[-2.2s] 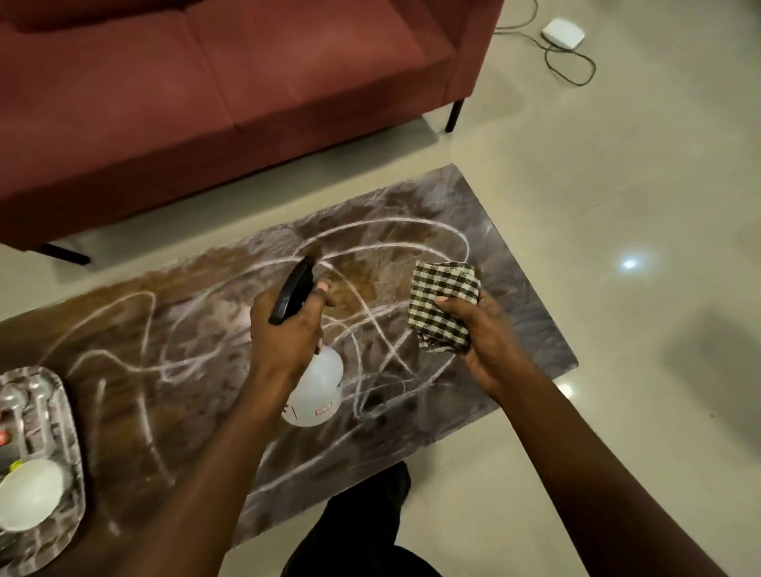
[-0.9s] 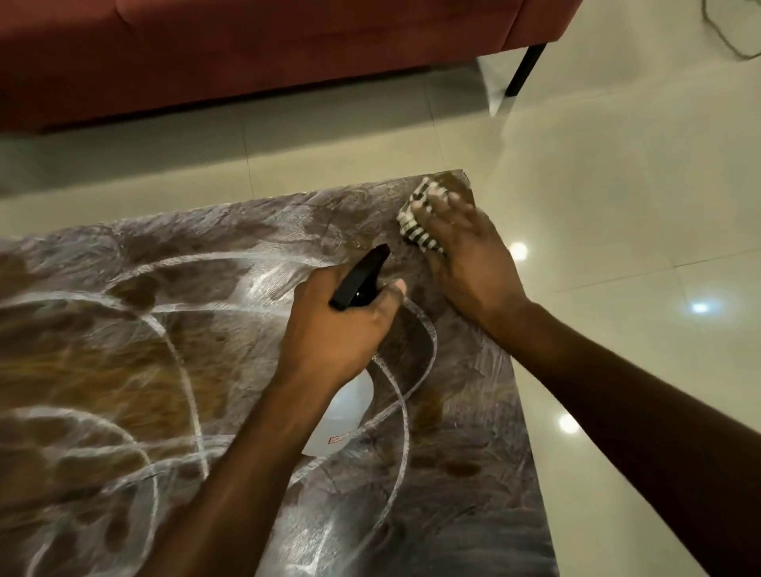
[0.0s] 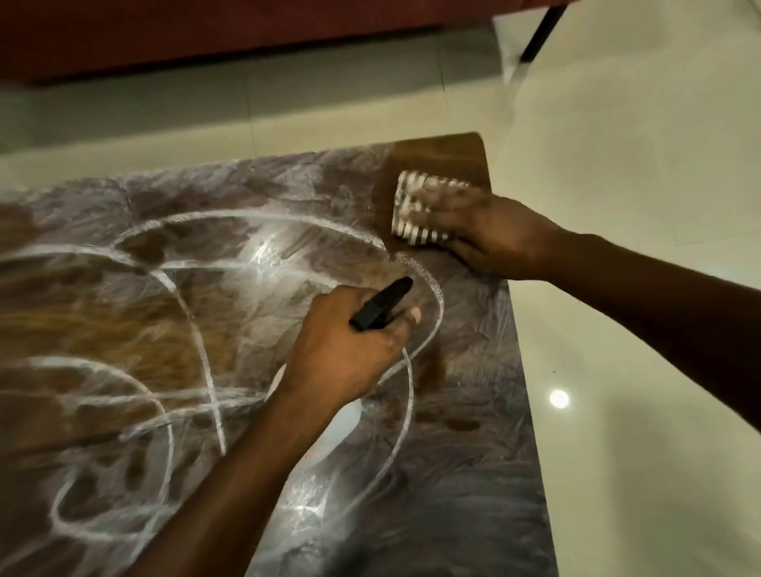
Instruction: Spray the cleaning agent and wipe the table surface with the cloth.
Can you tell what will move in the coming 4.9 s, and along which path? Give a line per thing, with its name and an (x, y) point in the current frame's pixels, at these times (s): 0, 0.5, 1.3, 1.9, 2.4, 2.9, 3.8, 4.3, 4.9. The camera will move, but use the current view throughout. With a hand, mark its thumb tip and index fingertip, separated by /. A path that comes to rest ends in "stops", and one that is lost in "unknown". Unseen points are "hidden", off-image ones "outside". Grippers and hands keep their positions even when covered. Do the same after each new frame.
white spray bottle with black trigger: (335, 402) (360, 471) (356, 536) outside outside outside outside outside (236, 549)
black-and-white checked cloth: (424, 208) (442, 290) (452, 280) (453, 418) (467, 563) outside (443, 487) (441, 394) (418, 290)
left hand: (415, 305)/(385, 330) (439, 376)/(401, 407) (448, 435)/(404, 460) (440, 553)/(390, 565) outside outside outside (308, 537)/(277, 563) (315, 425)/(274, 464)
right hand: (446, 243)/(409, 215) (465, 317)/(423, 290) (460, 321)/(428, 280) (473, 453)/(435, 414) outside/(457, 574) outside (406, 537)/(399, 479) (422, 433)/(431, 374) (406, 328)/(405, 274)

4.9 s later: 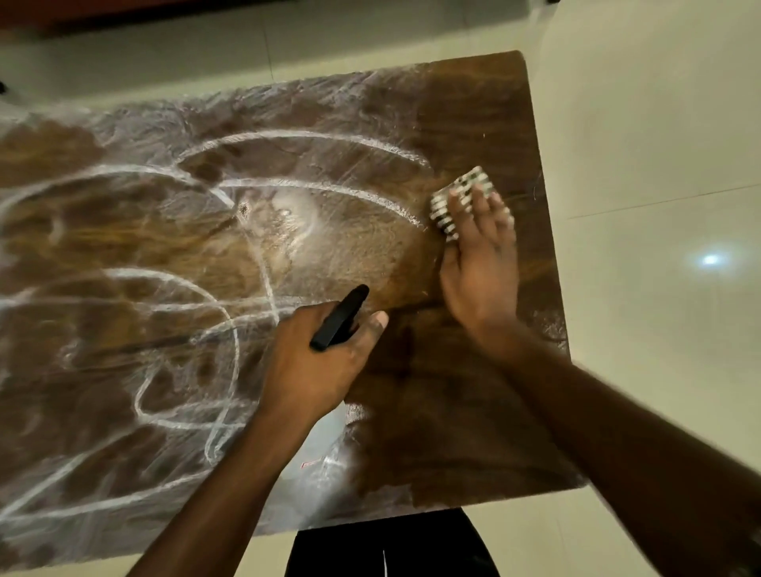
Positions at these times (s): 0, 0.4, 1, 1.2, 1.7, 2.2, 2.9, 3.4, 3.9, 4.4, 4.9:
white spray bottle with black trigger: (317, 410) (314, 360) (301, 324) (299, 314) (256, 300) (207, 365) (174, 481) outside outside outside outside
black-and-white checked cloth: (466, 203) (412, 219) (380, 171) (419, 58) (366, 66) (329, 107) (307, 276) (348, 358) (444, 469) (372, 403) (251, 405)
left hand: (381, 312)/(344, 347) (365, 267)/(333, 303) (347, 220)/(318, 260) (345, 206)/(325, 238) (293, 186)/(276, 226) (257, 257)/(231, 297) (265, 394)/(236, 419) (281, 503)/(245, 536) outside (209, 560)/outside (135, 531)/(118, 556)
right hand: (454, 241)/(452, 190) (436, 251)/(400, 215) (406, 194)/(372, 170) (422, 86)/(416, 36) (369, 117)/(349, 69) (344, 143)/(321, 96) (328, 346)/(287, 302) (349, 405)/(336, 352) (412, 503)/(426, 454) (370, 440)/(371, 388) (283, 427)/(253, 389)

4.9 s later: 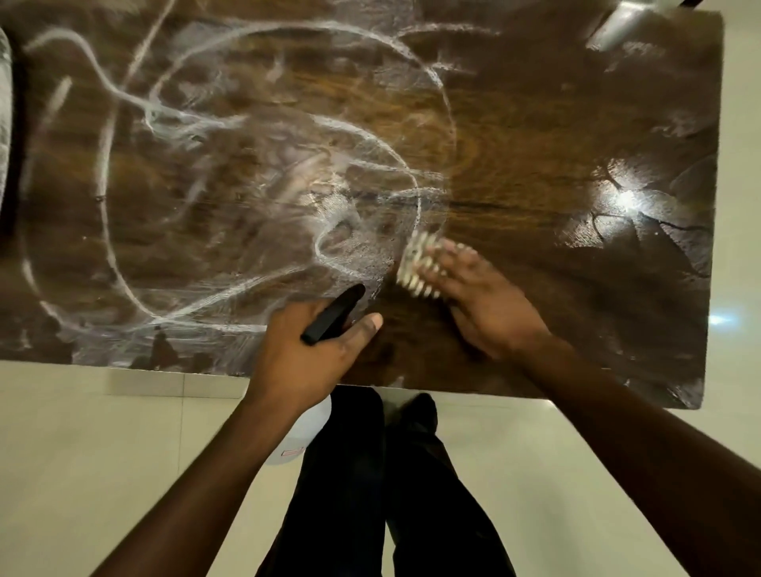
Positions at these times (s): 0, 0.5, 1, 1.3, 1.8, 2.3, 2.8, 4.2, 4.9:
white spray bottle with black trigger: (300, 407) (278, 347) (265, 299) (277, 260) (307, 189) (338, 133) (327, 138) (136, 326) (128, 454)
black-and-white checked cloth: (428, 264) (364, 321) (323, 230) (429, 126) (363, 186) (362, 94) outside (276, 319) (380, 362)
left hand: (376, 311)/(338, 340) (353, 254)/(319, 284) (342, 202)/(306, 241) (349, 161)/(329, 190) (373, 89)/(346, 128) (405, 45)/(378, 80) (382, 49)/(359, 90) (237, 267)/(200, 297) (226, 369)/(185, 403)
right hand: (456, 288)/(433, 249) (392, 350)/(351, 325) (332, 291)/(316, 263) (444, 160)/(425, 120) (392, 192)/(366, 171) (390, 134)/(361, 100) (395, 52)/(377, 8) (312, 343)/(273, 310) (393, 401)/(374, 360)

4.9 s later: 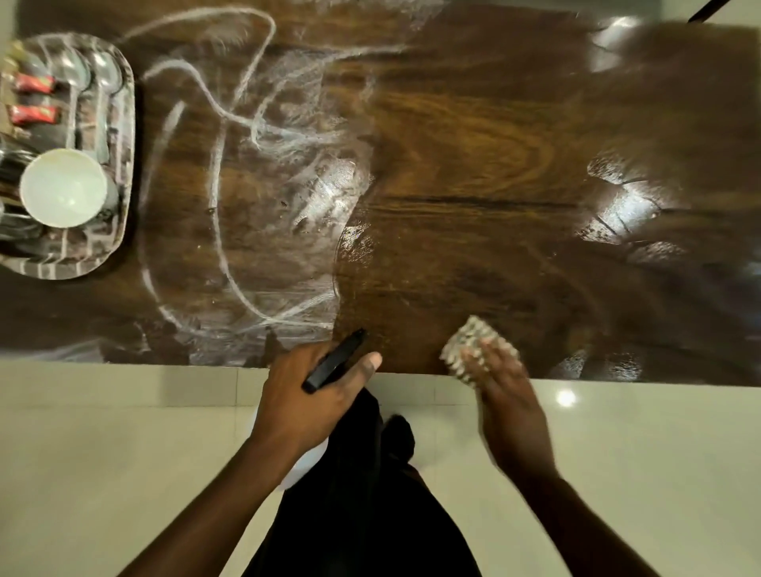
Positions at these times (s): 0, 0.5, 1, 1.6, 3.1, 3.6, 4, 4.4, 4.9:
white spray bottle with black trigger: (300, 431) (263, 447) (210, 430) (169, 401) (136, 266) (168, 186) (178, 151) (198, 154) (232, 162)
black-and-white checked cloth: (477, 351) (337, 341) (289, 309) (244, 287) (213, 201) (220, 139) outside (322, 12) (335, 125)
left hand: (377, 352)/(336, 386) (314, 355)/(298, 371) (262, 339)/(250, 354) (213, 310)/(198, 332) (176, 155)/(161, 192) (186, 66)/(182, 109) (196, 38)/(190, 65) (230, 38)/(223, 79) (283, 66)/(244, 99)
right hand: (493, 386)/(471, 349) (349, 384)/(322, 353) (289, 359)/(274, 316) (237, 331)/(225, 285) (226, 230)/(204, 214) (232, 192)/(201, 176) (282, 6)/outside (337, 38)/(312, 9) (370, 125)/(339, 112)

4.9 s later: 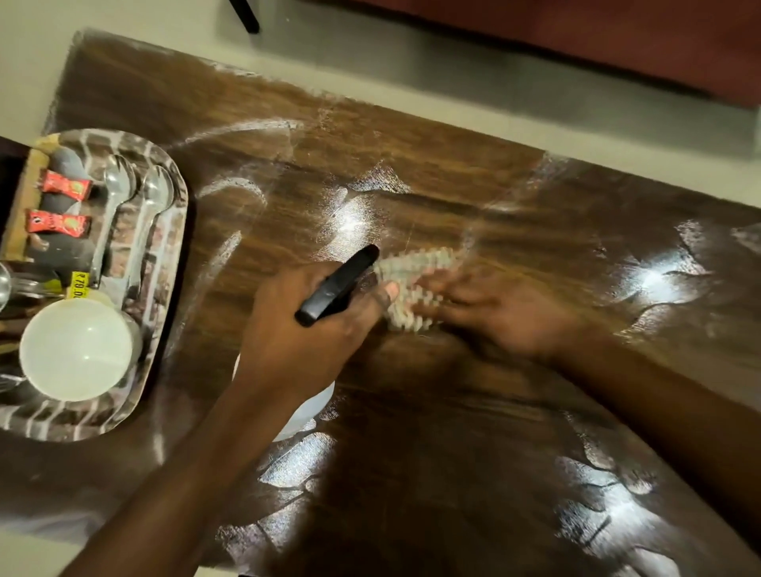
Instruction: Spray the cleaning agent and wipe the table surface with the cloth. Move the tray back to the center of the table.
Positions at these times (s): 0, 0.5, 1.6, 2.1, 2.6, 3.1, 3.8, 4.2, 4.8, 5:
white spray bottle with black trigger: (297, 381) (282, 409) outside outside (24, 569) (35, 554) stops
black-and-white checked cloth: (416, 287) (409, 302) (263, 499) (219, 516) (334, 499) (279, 512) stops
patterned tray with cups, bowl, spoons and candies: (87, 285) (87, 285) (87, 285) (87, 285) (87, 285) (87, 285) (85, 284) (1, 276) hidden hidden
left hand: (391, 286)/(332, 324) (378, 311)/(345, 338) (97, 567)/outside outside outside outside (27, 428)/(30, 421) outside unknown
right hand: (462, 303)/(426, 277) (417, 358)/(391, 312) (310, 533)/(266, 506) outside/(177, 549) (327, 570)/(296, 519) (113, 199)/(116, 184) (128, 146)/(124, 149) (146, 93)/(142, 90) unknown

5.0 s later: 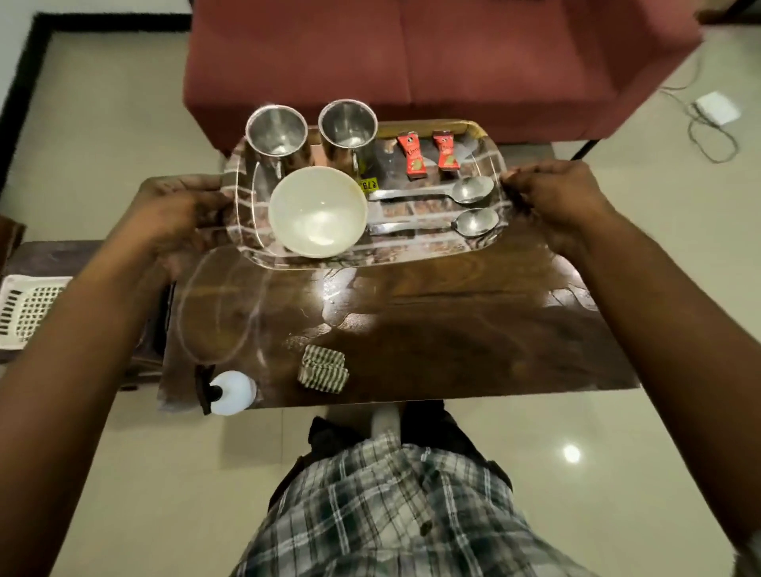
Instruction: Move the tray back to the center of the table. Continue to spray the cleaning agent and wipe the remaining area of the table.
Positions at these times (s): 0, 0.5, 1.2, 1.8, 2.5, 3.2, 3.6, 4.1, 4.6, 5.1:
white spray bottle with black trigger: (227, 391) (227, 391) (227, 391) (227, 391) (227, 391) (227, 391) (227, 391) (230, 394) (219, 363) (232, 308)
black-and-white checked cloth: (323, 369) (323, 369) (323, 369) (323, 369) (323, 369) (323, 369) (323, 369) (318, 367) (310, 332) (314, 227)
patterned tray with cups, bowl, spoons and candies: (366, 194) (461, 232) (427, 268) (422, 274) (424, 274) stops
left hand: (239, 199)/(252, 189) (365, 230)/(376, 222) (360, 267)/(369, 258) (361, 274)/(365, 264) (358, 271)/(359, 272) (268, 276)/(273, 285) (145, 364)/(160, 344) (234, 390)/(215, 352) (215, 325)/(215, 315) (241, 253)/(240, 262)
right hand: (508, 181)/(509, 184) (558, 228)/(555, 229) (494, 265)/(498, 263) (486, 268)/(489, 265) (492, 267)/(491, 265) (354, 265)/(348, 253) (262, 350)/(255, 333) (319, 391)/(310, 364) (305, 333)/(307, 317) (304, 239)/(310, 223)

